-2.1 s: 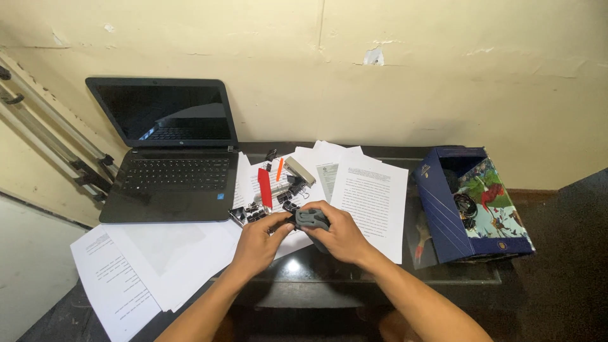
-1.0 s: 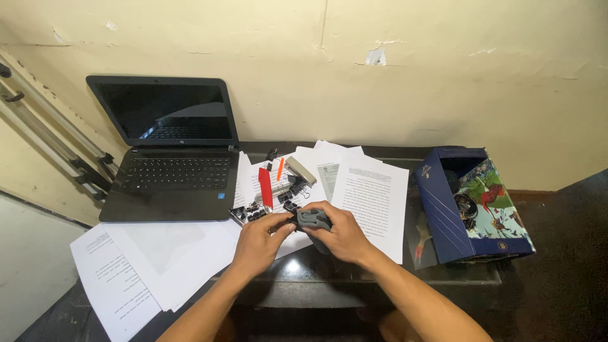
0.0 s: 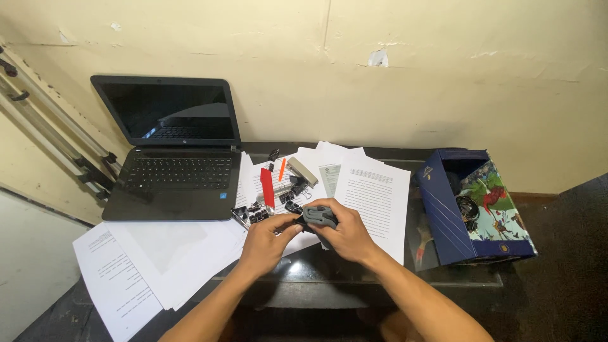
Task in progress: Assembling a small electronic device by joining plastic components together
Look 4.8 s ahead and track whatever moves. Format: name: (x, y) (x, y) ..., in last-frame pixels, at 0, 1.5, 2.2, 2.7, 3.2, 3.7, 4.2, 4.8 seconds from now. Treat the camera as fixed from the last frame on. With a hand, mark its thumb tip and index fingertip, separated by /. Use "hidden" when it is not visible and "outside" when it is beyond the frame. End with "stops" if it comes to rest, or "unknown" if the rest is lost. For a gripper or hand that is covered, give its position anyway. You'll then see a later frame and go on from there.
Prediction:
large black binder clip: (299, 221) (293, 214) (294, 214) (295, 211) (292, 210) (293, 213) stops
left hand: (298, 226)/(300, 217) (287, 219)/(290, 211) (290, 220)/(293, 211) (288, 218)/(290, 209) (287, 218)/(290, 210) (288, 218)/(292, 210) stops

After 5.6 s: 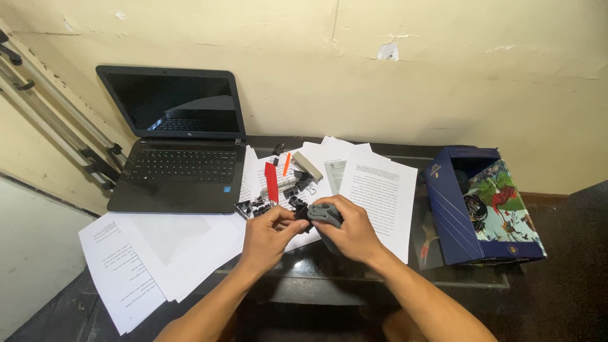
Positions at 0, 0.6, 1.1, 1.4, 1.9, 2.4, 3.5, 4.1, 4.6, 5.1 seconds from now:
gray folded cloth: (326, 219) (325, 216) (321, 223) (316, 225) (318, 225) (316, 226) (312, 228) (311, 228) (316, 223) (312, 228)
large black binder clip: (302, 217) (305, 221) (300, 221) (302, 229) (302, 230) (302, 230) (297, 218) (296, 224) (302, 233) (297, 225)
left hand: (304, 224)/(297, 220) (302, 224)/(303, 220) (294, 221)/(296, 217) (298, 226)/(300, 221) (299, 225)/(302, 221) (298, 227)/(301, 223) (291, 218)/(294, 214) (293, 221)/(295, 218) (298, 226)/(300, 224) (294, 223)/(296, 221)
right hand: (315, 223)/(314, 204) (315, 221)/(315, 201) (320, 228)/(317, 210) (316, 227)/(309, 213) (317, 227)/(311, 214) (316, 229)/(309, 216) (312, 233)/(305, 219) (312, 235)/(306, 220) (315, 228)/(311, 213) (312, 233)/(307, 219)

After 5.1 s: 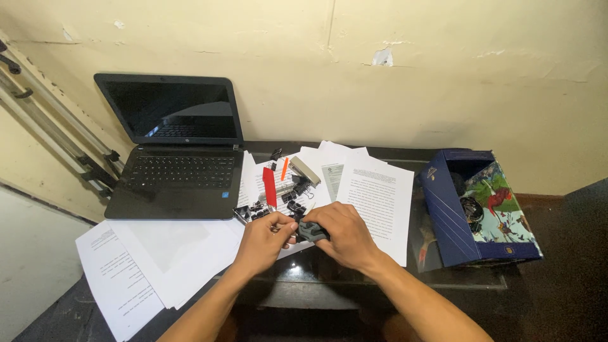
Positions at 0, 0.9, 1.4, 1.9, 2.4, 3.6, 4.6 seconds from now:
gray folded cloth: (312, 231) (324, 226) (322, 226) (322, 227) (323, 227) (324, 230) (318, 228)
right hand: (312, 236)/(307, 222) (315, 225)/(315, 205) (312, 232)/(311, 210) (313, 229)/(313, 207) (314, 229)/(315, 213) (313, 231)/(312, 210) (308, 235)/(307, 212)

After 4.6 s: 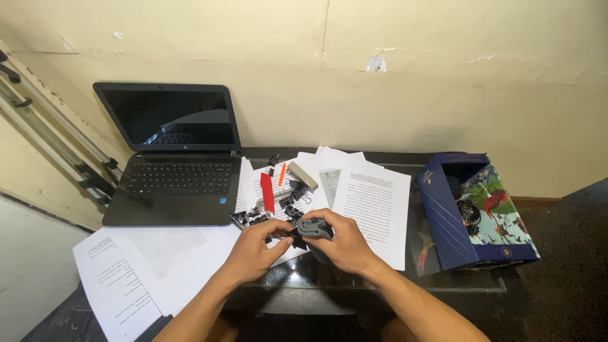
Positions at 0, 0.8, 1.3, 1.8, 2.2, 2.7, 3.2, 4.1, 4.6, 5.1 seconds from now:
left hand: (290, 240)/(293, 232) (286, 230)/(288, 225) (285, 232)/(289, 223) (287, 232)/(293, 223) (288, 234)/(294, 223) (292, 237)/(297, 226) (290, 235)/(295, 225) (287, 230)/(292, 221) (287, 228)/(290, 218) (294, 231)/(297, 221)

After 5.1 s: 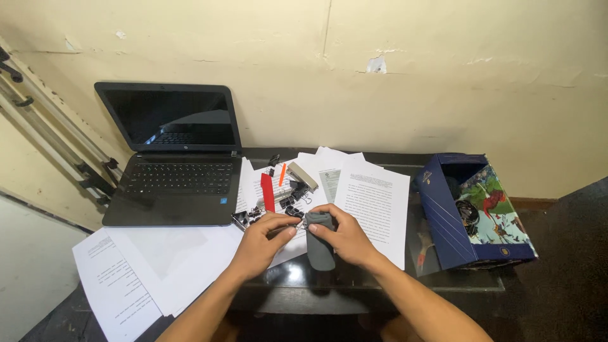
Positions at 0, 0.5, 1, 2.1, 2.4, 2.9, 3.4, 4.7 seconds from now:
gray folded cloth: (319, 236) (317, 239) (320, 237) (325, 225) (318, 223) (310, 224) (308, 231) (304, 239)
left hand: (295, 231)/(298, 221) (293, 235)/(286, 219) (293, 230)/(289, 218) (284, 223)/(282, 214) (289, 225)/(289, 220) (290, 227)/(289, 221) (294, 229)/(293, 225) (286, 226)/(286, 222)
right hand: (310, 228)/(311, 214) (306, 236)/(305, 217) (308, 236)/(309, 217) (318, 220)/(320, 203) (315, 230)/(311, 207) (312, 228)/(305, 213) (312, 234)/(305, 220) (305, 246)/(297, 227)

